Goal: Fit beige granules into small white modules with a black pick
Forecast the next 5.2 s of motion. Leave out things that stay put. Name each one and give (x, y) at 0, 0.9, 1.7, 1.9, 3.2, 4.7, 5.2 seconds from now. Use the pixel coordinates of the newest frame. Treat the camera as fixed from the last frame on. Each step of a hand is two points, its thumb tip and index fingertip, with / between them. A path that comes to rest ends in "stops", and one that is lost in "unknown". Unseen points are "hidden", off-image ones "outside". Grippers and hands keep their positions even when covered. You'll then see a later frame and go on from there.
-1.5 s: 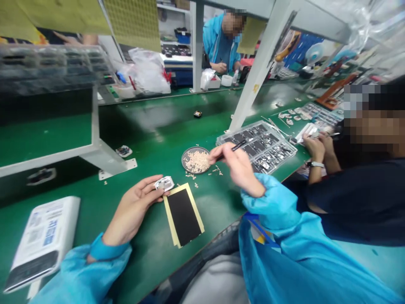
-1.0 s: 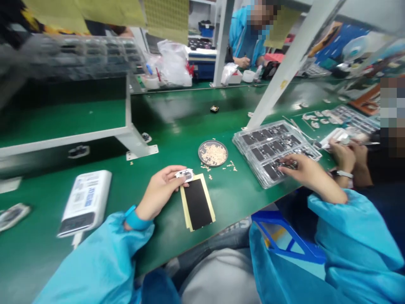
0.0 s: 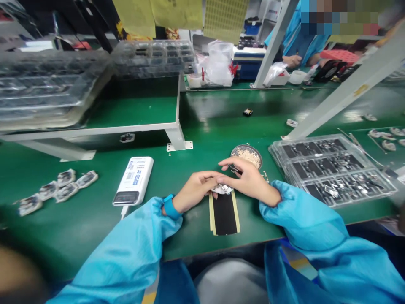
small white module: (222, 188) (209, 174) (213, 171) (214, 170) (211, 171) (203, 174) (196, 154)
black pick: (234, 171) (241, 163) hidden hidden (231, 164) (224, 171) (246, 148)
small dark circuit board: (246, 172) (220, 164) (216, 168) (217, 168) (216, 171) hidden (210, 153)
left hand: (223, 178)/(226, 179) (209, 165)/(213, 163) (216, 175)/(215, 160) (216, 175)/(215, 161) (218, 174)/(216, 166) (214, 174)/(217, 169) (213, 153)/(211, 146)
right hand: (219, 180)/(218, 164) (223, 169)/(225, 169) (222, 168)/(224, 177) (223, 168)/(225, 177) (213, 172)/(224, 173) (222, 174)/(219, 172) (248, 153)/(244, 152)

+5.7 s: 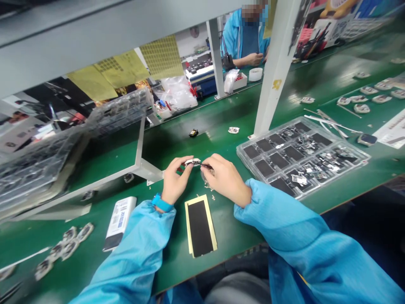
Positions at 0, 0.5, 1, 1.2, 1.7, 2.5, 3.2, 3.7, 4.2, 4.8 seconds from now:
small white module: (192, 162) (187, 155) (181, 149) stops
small white module: (234, 130) (234, 130) (226, 134) (203, 140) (150, 202) (152, 222) (164, 213) (166, 212) (165, 213) (160, 213)
black pick: (206, 166) (203, 175) (211, 166) (215, 202) (205, 179) (193, 190) (197, 188) (198, 193) (198, 196) (203, 186)
left hand: (192, 164)/(193, 158) (204, 142)/(202, 135) (231, 136)/(223, 132) (213, 143)/(207, 139) (175, 197)/(176, 183) (178, 210)/(180, 205) (184, 201)/(186, 196) (185, 200)/(186, 196) (185, 199)/(187, 195) (180, 198)/(185, 193)
right hand: (205, 168)/(204, 169) (199, 175)/(196, 177) (202, 168)/(206, 181) (193, 188)/(211, 195) (193, 192)/(201, 189) (184, 200)/(191, 194) (187, 195)/(192, 192) (188, 200)/(188, 198) (188, 202)/(186, 200) (192, 196)/(197, 192)

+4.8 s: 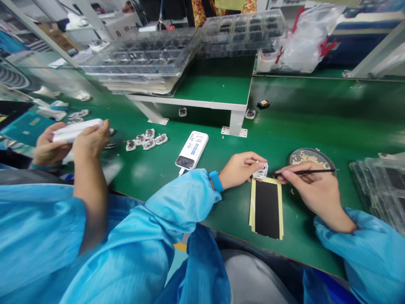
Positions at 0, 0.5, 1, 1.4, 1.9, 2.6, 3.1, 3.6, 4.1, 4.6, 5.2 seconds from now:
small white module: (260, 170) (262, 167) (261, 172) (262, 179) (261, 170) (268, 165) (269, 166) (270, 167) (272, 167) (271, 168) (270, 168)
black pick: (305, 172) (316, 174) outside outside (332, 165) (290, 169) (290, 168) (291, 171) (300, 179) (294, 184) (286, 187)
small dark circuit board: hidden hidden hidden hidden (296, 160) (269, 165) (270, 166) (271, 167) (274, 167) (272, 168) (270, 168)
left hand: (266, 165)/(266, 163) (267, 162)/(263, 159) (275, 176)/(267, 162) (275, 179)/(266, 172) (269, 161)/(264, 164) (270, 175)/(269, 156) (271, 173)/(272, 158) (273, 175)/(270, 158) stops
right hand: (283, 173)/(284, 171) (294, 177)/(295, 177) outside outside (309, 167)/(304, 161) (274, 171)/(272, 177) (276, 170)/(274, 179) (273, 173)/(277, 164) (276, 181)/(282, 169) (283, 181)/(280, 172) (287, 181)/(276, 174)

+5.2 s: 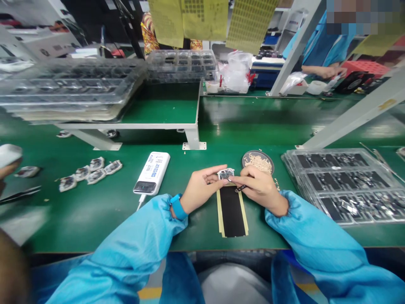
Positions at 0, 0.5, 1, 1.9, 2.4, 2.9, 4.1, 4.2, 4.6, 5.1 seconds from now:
black pick: (240, 187) (240, 186) (246, 175) (245, 176) (243, 173) (245, 173) (248, 172) (246, 173) (237, 180) (265, 160)
left hand: (229, 182)/(226, 166) (229, 182)/(225, 166) (230, 183)/(227, 167) (230, 183)/(228, 169) (230, 182)/(230, 172) (229, 183)/(230, 168) (225, 180)/(229, 171) (225, 180)/(229, 171) (223, 180)/(229, 171) (221, 170)/(222, 161)
right hand: (241, 182)/(230, 179) (239, 182)/(230, 178) (232, 180)/(234, 168) (230, 178)/(233, 170) (229, 179)/(229, 175) (229, 176)/(231, 173) (236, 171)/(235, 170) (234, 175)/(233, 173) (232, 182)/(228, 177) (258, 160)/(257, 160)

